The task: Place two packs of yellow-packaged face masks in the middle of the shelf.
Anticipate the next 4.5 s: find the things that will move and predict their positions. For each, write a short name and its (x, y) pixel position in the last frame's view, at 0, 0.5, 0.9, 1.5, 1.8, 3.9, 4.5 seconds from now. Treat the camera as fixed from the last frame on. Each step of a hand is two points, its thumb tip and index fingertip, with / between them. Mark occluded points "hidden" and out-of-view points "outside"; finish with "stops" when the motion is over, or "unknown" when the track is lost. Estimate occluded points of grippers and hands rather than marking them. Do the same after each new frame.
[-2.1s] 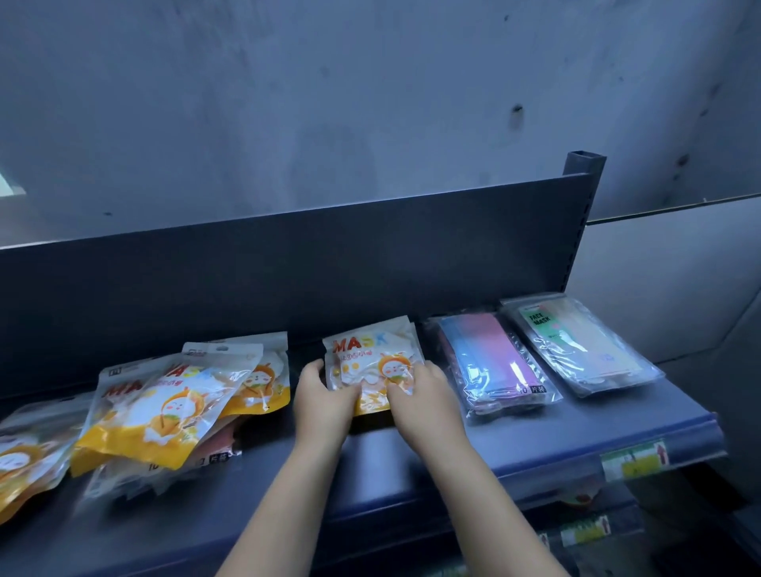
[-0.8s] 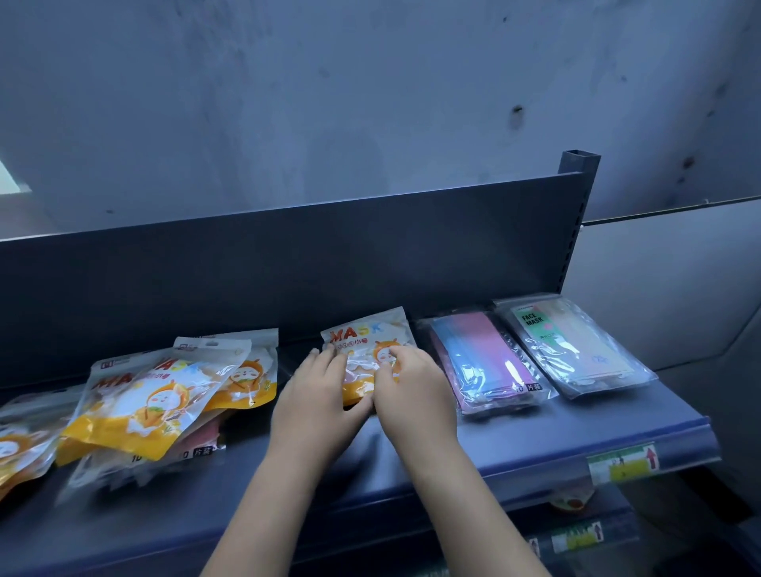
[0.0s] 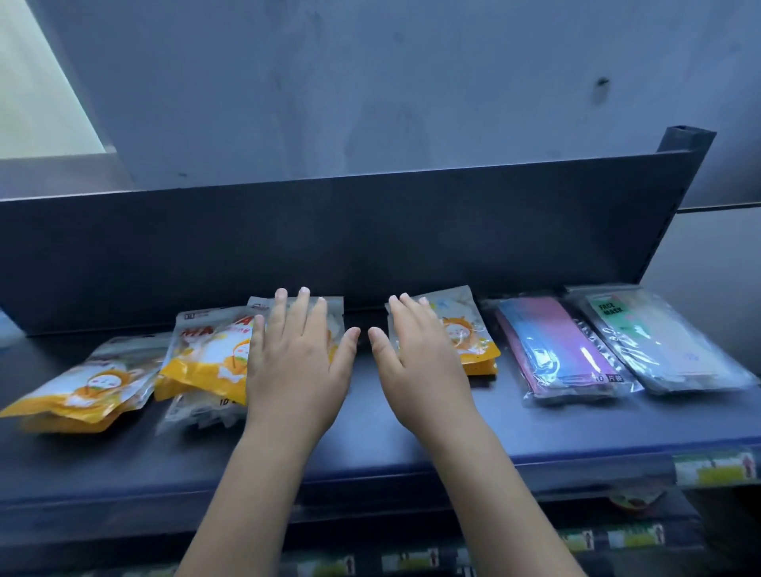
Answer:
yellow mask pack: (95, 379) (95, 379) (95, 379) (72, 372) (64, 373) (391, 284) (441, 310)
yellow mask pack: (74, 421) (74, 421) (74, 421) (72, 386) (56, 388) (454, 320) (461, 346)
left hand: (350, 330)/(320, 301) (186, 330)/(179, 309) (63, 368)/(61, 373) (11, 389)/(5, 372) outside (364, 313)/(361, 290) (428, 329)/(415, 308)
right hand: (376, 327)/(395, 295) (202, 344)/(224, 324) (62, 364)/(93, 351) (74, 395)/(114, 381) (59, 414)/(134, 341) (478, 293)/(470, 267) (481, 326)/(494, 330)

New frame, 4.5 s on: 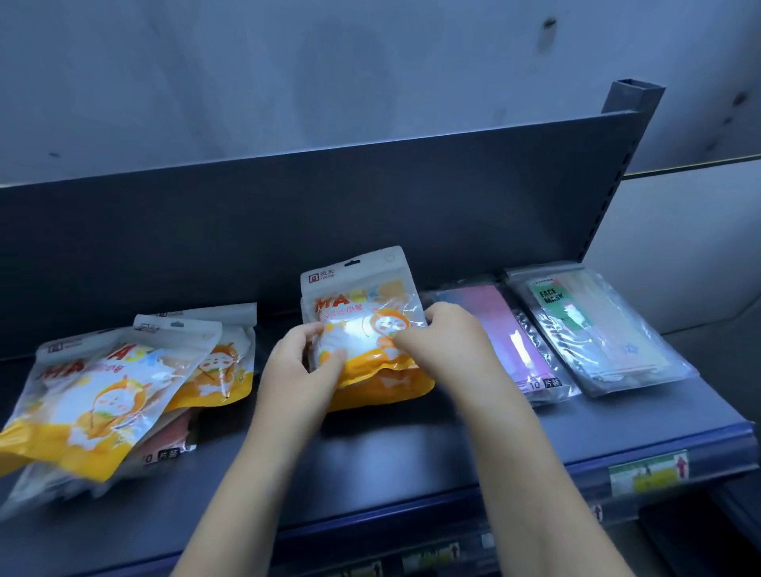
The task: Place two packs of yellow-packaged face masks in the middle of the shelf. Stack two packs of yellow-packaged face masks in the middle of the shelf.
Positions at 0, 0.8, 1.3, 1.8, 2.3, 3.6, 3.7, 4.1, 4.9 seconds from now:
yellow mask pack: (364, 316) (357, 310) (355, 313) (353, 312) (336, 325) stops
yellow mask pack: (117, 399) (117, 399) (117, 399) (117, 399) (117, 399) (78, 392) (59, 390) outside (165, 321)
yellow mask pack: (59, 378) (59, 378) (59, 378) (59, 378) (59, 378) (53, 380) (53, 378) outside (48, 336)
left hand: (342, 348)/(328, 320) (347, 382)/(330, 323) (323, 396)/(359, 362) (343, 386)/(354, 356) (328, 324)/(304, 285) outside outside outside outside
right hand: (405, 338)/(420, 341) (403, 332)/(419, 332) (399, 339)/(401, 318) (380, 332)/(387, 313) (344, 299)/(360, 261) (43, 427)/(103, 380) (47, 432)/(83, 365) outside/(35, 369) (201, 335)/(206, 329)

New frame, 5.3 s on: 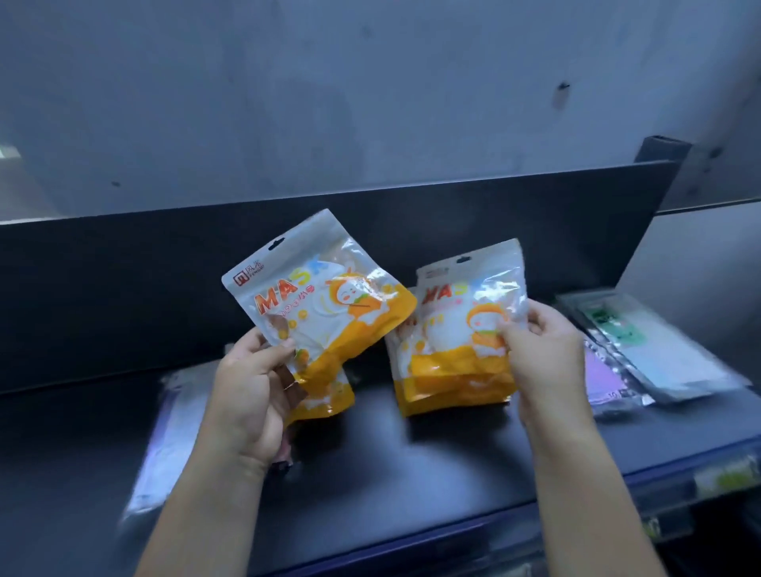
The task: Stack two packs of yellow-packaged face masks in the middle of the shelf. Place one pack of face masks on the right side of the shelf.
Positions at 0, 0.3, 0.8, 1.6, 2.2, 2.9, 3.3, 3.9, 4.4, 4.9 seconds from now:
yellow mask pack: (466, 315) (463, 330) (470, 375) (473, 389) (471, 395) hidden hidden hidden hidden hidden
yellow mask pack: (319, 297) (374, 329) (435, 318) (459, 335) (457, 333) (448, 335) (445, 334) (429, 336) stops
yellow mask pack: (319, 395) (319, 395) (319, 395) (319, 395) (319, 395) (319, 395) (319, 395) (319, 395) (319, 395) (215, 404)
clear pack of pink and purple masks: (176, 434) (176, 434) (176, 434) (176, 434) (176, 434) (176, 434) (176, 434) (176, 434) (176, 434) (112, 445)
left hand: (292, 347)/(302, 321) (347, 363)/(352, 338) (402, 332)/(404, 320) (480, 431)/(416, 321) (455, 416)/(395, 330) (451, 388)/(421, 358) (448, 386)/(417, 356) (403, 372)/(358, 329) (207, 405)/(189, 379) (139, 463)/(120, 411)
right hand: (495, 324)/(493, 311) (486, 325)/(500, 298) (493, 304)/(496, 291) (506, 326)/(508, 332) (504, 326)/(506, 319) (479, 334)/(474, 331) (481, 333)/(479, 324) (440, 323)/(444, 288) (247, 392)/(265, 359) (170, 424)/(221, 398)

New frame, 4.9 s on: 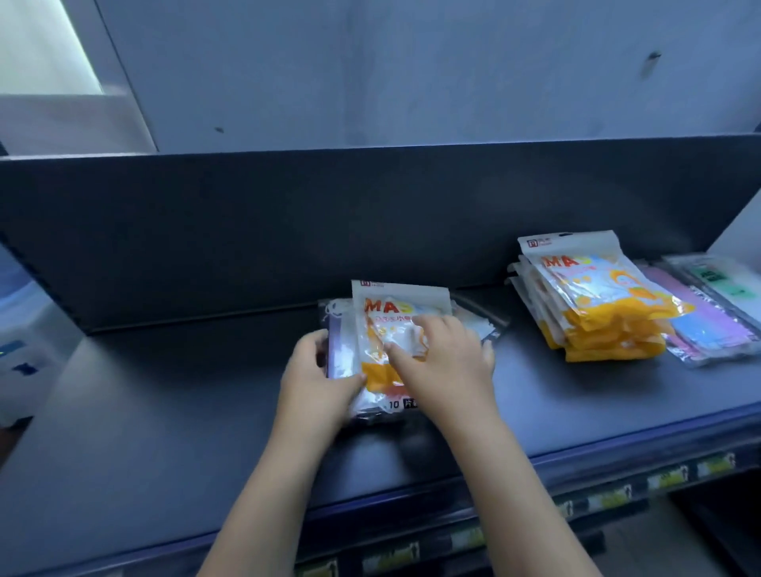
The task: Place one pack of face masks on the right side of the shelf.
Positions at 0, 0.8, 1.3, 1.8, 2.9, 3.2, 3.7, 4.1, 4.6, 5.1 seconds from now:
yellow mask pack: (400, 333) (410, 280) (637, 244) (608, 277) stops
clear pack of pink and purple masks: (351, 357) (308, 339) (522, 266) (568, 282) (759, 255) outside (720, 305) (712, 304) (749, 302) (726, 300)
left hand: (363, 376)/(337, 332) (281, 360)/(276, 348) (502, 299)/(487, 277) (551, 307)/(554, 293) outside/(724, 260) outside (753, 354)/(723, 339) (758, 356)/(717, 341) outside (753, 373)/(731, 362)
right hand: (389, 343)/(413, 327) (443, 308)/(438, 302) (694, 274)/(693, 255) (682, 268)/(684, 241) outside outside outside/(749, 280) (744, 306)/(727, 294) outside outside

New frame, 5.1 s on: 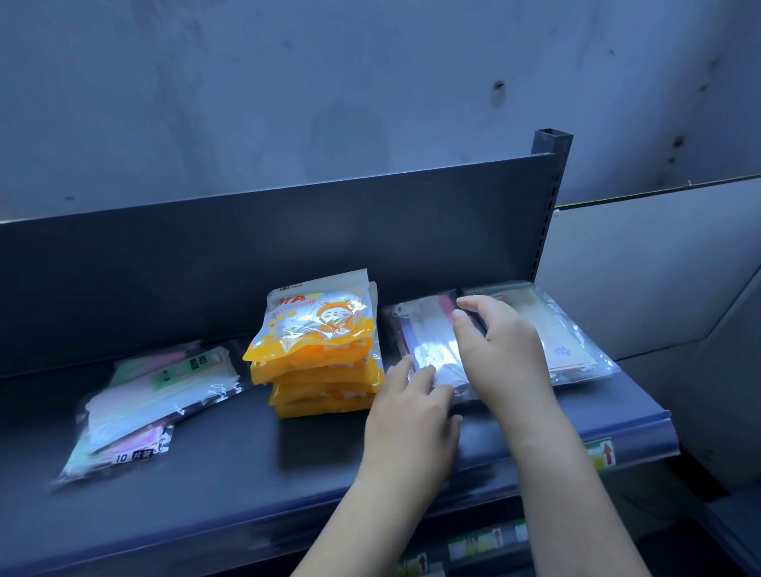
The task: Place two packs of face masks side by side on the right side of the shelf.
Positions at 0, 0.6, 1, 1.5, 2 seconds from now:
clear pack of pink and purple masks: (430, 341) (423, 350) (419, 356) stops
clear mask pack with green label: (163, 394) (163, 394) (163, 394) (149, 381) (106, 394)
clear pack of green and pink masks: (119, 443) (119, 443) (119, 443) (119, 443) (51, 457)
left hand: (451, 425)/(442, 411) (324, 348)/(310, 320) (109, 388)/(103, 365) (38, 391)/(66, 393) (18, 370)/(61, 380)
right hand: (463, 312)/(458, 302) (353, 320)/(362, 296) (92, 381)/(128, 346) (74, 410)/(130, 406) (69, 395)/(170, 362)

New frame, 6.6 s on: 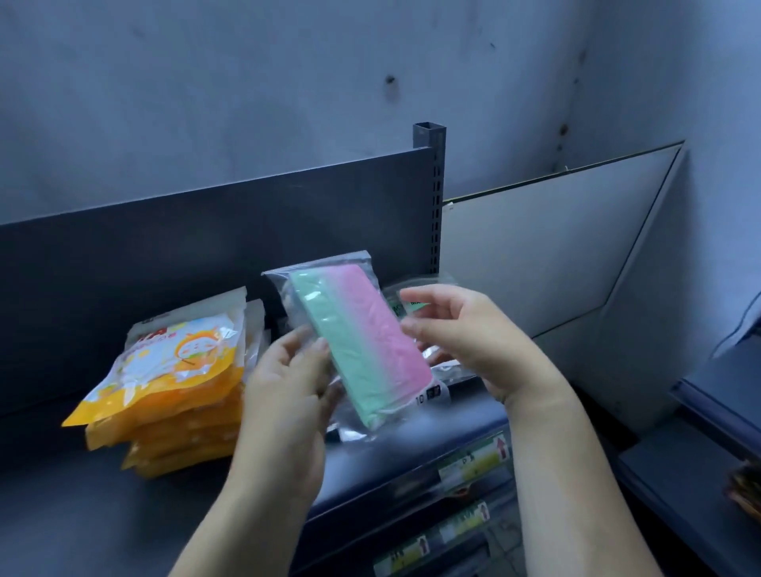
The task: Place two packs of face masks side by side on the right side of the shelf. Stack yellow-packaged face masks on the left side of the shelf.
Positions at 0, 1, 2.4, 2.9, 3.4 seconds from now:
yellow mask pack: (169, 359) (169, 359) (188, 361) (152, 372) (113, 385)
clear pack of green and pink masks: (357, 343) (333, 342) (317, 343) stops
left hand: (322, 341)/(319, 324) (350, 396)/(334, 359) unknown
right hand: (408, 326)/(403, 299) (376, 349)/(379, 358) (212, 338)/(243, 344) unknown

